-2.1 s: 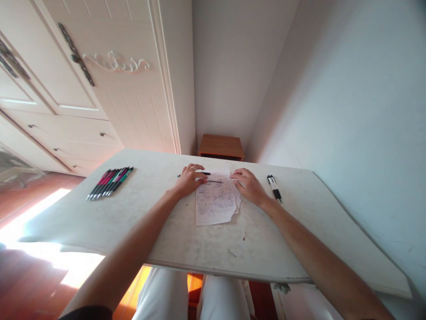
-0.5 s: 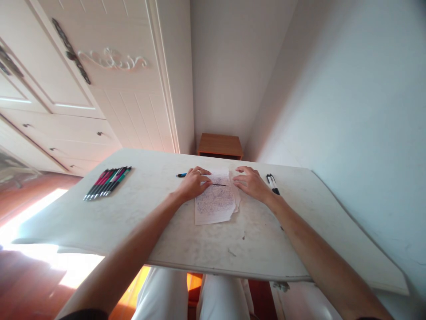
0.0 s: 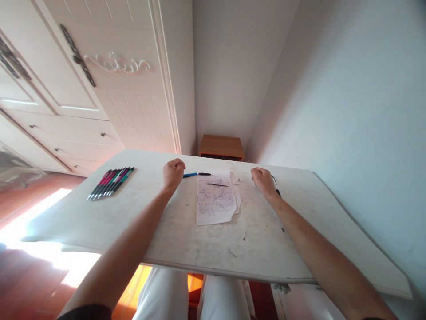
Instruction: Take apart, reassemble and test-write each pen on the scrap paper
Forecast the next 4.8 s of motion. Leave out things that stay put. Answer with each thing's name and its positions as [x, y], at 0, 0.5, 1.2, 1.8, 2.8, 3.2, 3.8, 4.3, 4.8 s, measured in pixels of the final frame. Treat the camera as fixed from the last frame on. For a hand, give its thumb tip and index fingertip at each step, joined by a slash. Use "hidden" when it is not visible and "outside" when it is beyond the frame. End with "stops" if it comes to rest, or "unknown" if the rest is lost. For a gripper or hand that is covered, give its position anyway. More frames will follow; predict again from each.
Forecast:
thin ink refill: [217, 185] [217, 185] [217, 185] [217, 185] [217, 185] [217, 184] [218, 178] [228, 176] [226, 175]
left hand: [180, 168]/[185, 170] [185, 169]/[191, 170] [198, 180]/[200, 179] [201, 176]/[203, 178] [219, 186]/[218, 184] [200, 178]/[201, 178] [200, 172]/[202, 173] [209, 169]/[209, 174] [213, 176]/[213, 174]
right hand: [253, 171]/[255, 179] [245, 171]/[249, 184] [244, 172]/[248, 185] [243, 172]/[248, 185] [224, 188]/[218, 186] [227, 186]/[222, 182] [229, 182]/[223, 180] [236, 178]/[234, 178] [235, 178]/[232, 178]

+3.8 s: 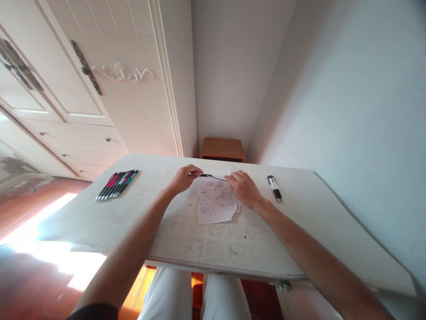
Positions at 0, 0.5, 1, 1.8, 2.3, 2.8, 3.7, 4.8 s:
blue pen barrel: [193, 174] [193, 174] [193, 174] [193, 174] [193, 174] [193, 174] hidden [207, 177]
thin ink refill: [219, 179] [229, 176] [227, 176] [227, 176] [226, 176] [225, 177] [234, 170] [224, 179]
left hand: [201, 173]/[203, 174] [210, 170]/[210, 175] [214, 176]/[214, 175] [214, 177]/[215, 176] [215, 177]/[215, 176] [216, 176]/[215, 170] [194, 174]/[194, 177] [214, 182]/[212, 181]
right hand: [230, 182]/[224, 181] [237, 178]/[235, 179] [236, 178]/[233, 179] [236, 178]/[233, 179] [236, 178]/[232, 179] [233, 178]/[231, 180] [242, 172]/[238, 172] [232, 180]/[229, 181]

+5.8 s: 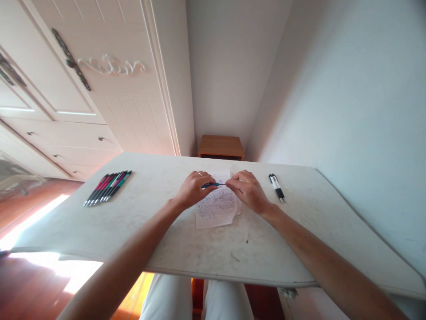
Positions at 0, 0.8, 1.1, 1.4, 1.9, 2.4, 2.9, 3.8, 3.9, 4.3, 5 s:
blue pen barrel: [209, 185] [210, 189] [209, 188] [202, 181] [187, 171] [193, 173] [200, 178] [206, 183] stops
thin ink refill: [222, 184] [221, 186] [222, 185] [218, 176] [200, 167] [205, 171] [216, 174] [222, 180] stops
left hand: [218, 187]/[216, 185] [217, 189]/[222, 187] [216, 188]/[220, 187] [211, 180]/[214, 179] [193, 169]/[197, 169] [196, 172]/[200, 172] [207, 177]/[210, 175] [213, 183]/[215, 181] stops
right hand: [228, 184]/[225, 186] [225, 187]/[222, 186] [225, 188]/[220, 181] [236, 176]/[231, 169] [240, 176]/[236, 175] [237, 183]/[235, 185] [239, 175]/[235, 174] [235, 180]/[230, 169] [234, 181]/[230, 169] [235, 181]/[229, 170] [232, 183]/[230, 176]

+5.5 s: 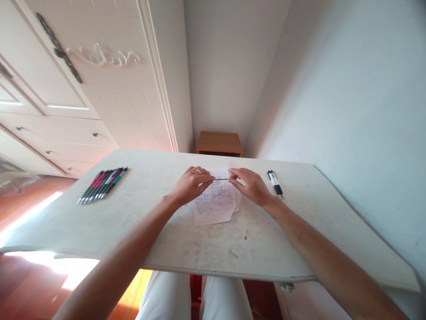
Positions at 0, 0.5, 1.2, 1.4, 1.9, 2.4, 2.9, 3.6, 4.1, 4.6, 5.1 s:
blue pen barrel: [204, 182] [207, 184] [208, 184] [203, 177] [182, 172] [172, 177] [177, 181] [183, 184] stops
black pen grip section: [202, 172] [202, 172] [202, 172] [202, 172] [202, 172] [201, 172] [214, 177] [215, 182] stops
thin ink refill: [222, 179] [222, 182] [224, 181] [218, 174] [196, 166] [185, 173] [192, 178] [200, 184] stops
left hand: [213, 182]/[216, 181] [216, 184]/[218, 182] [216, 184]/[218, 182] [210, 177]/[213, 172] [188, 171]/[191, 167] [177, 175]/[181, 173] [182, 181]/[186, 180] [189, 185]/[193, 184] stops
right hand: [231, 180]/[227, 173] [229, 181]/[223, 173] [227, 184]/[226, 167] [239, 171]/[236, 161] [227, 169]/[224, 166] [205, 174]/[204, 173] [217, 180]/[217, 174] [219, 185]/[217, 182] stops

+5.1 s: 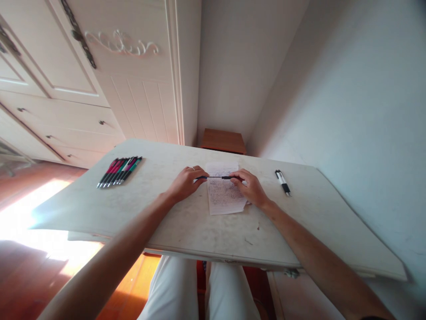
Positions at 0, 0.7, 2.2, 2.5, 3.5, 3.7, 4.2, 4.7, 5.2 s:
blue pen barrel: [200, 178] [201, 179] [207, 181] [208, 180] [211, 179] [213, 180] [211, 177] [216, 177] [211, 176]
left hand: [206, 178]/[210, 177] [206, 179]/[210, 178] [213, 183]/[216, 181] [213, 182]/[216, 179] [217, 180]/[216, 180] [216, 181]/[218, 179] [217, 180]/[213, 169] [214, 177]/[217, 181] [215, 177]/[216, 177]
right hand: [231, 179]/[228, 177] [230, 179]/[227, 178] [224, 182]/[221, 182] [223, 180]/[221, 181] [226, 176]/[225, 185] stops

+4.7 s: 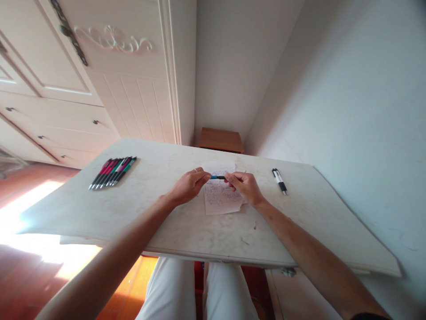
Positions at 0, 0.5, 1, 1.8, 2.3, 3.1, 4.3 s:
left hand: [210, 177]/[213, 180] [211, 176]/[212, 176] [207, 172]/[205, 180] [209, 173]/[207, 176] [210, 174]/[207, 177] [209, 173]/[206, 165] [207, 169]/[208, 169]

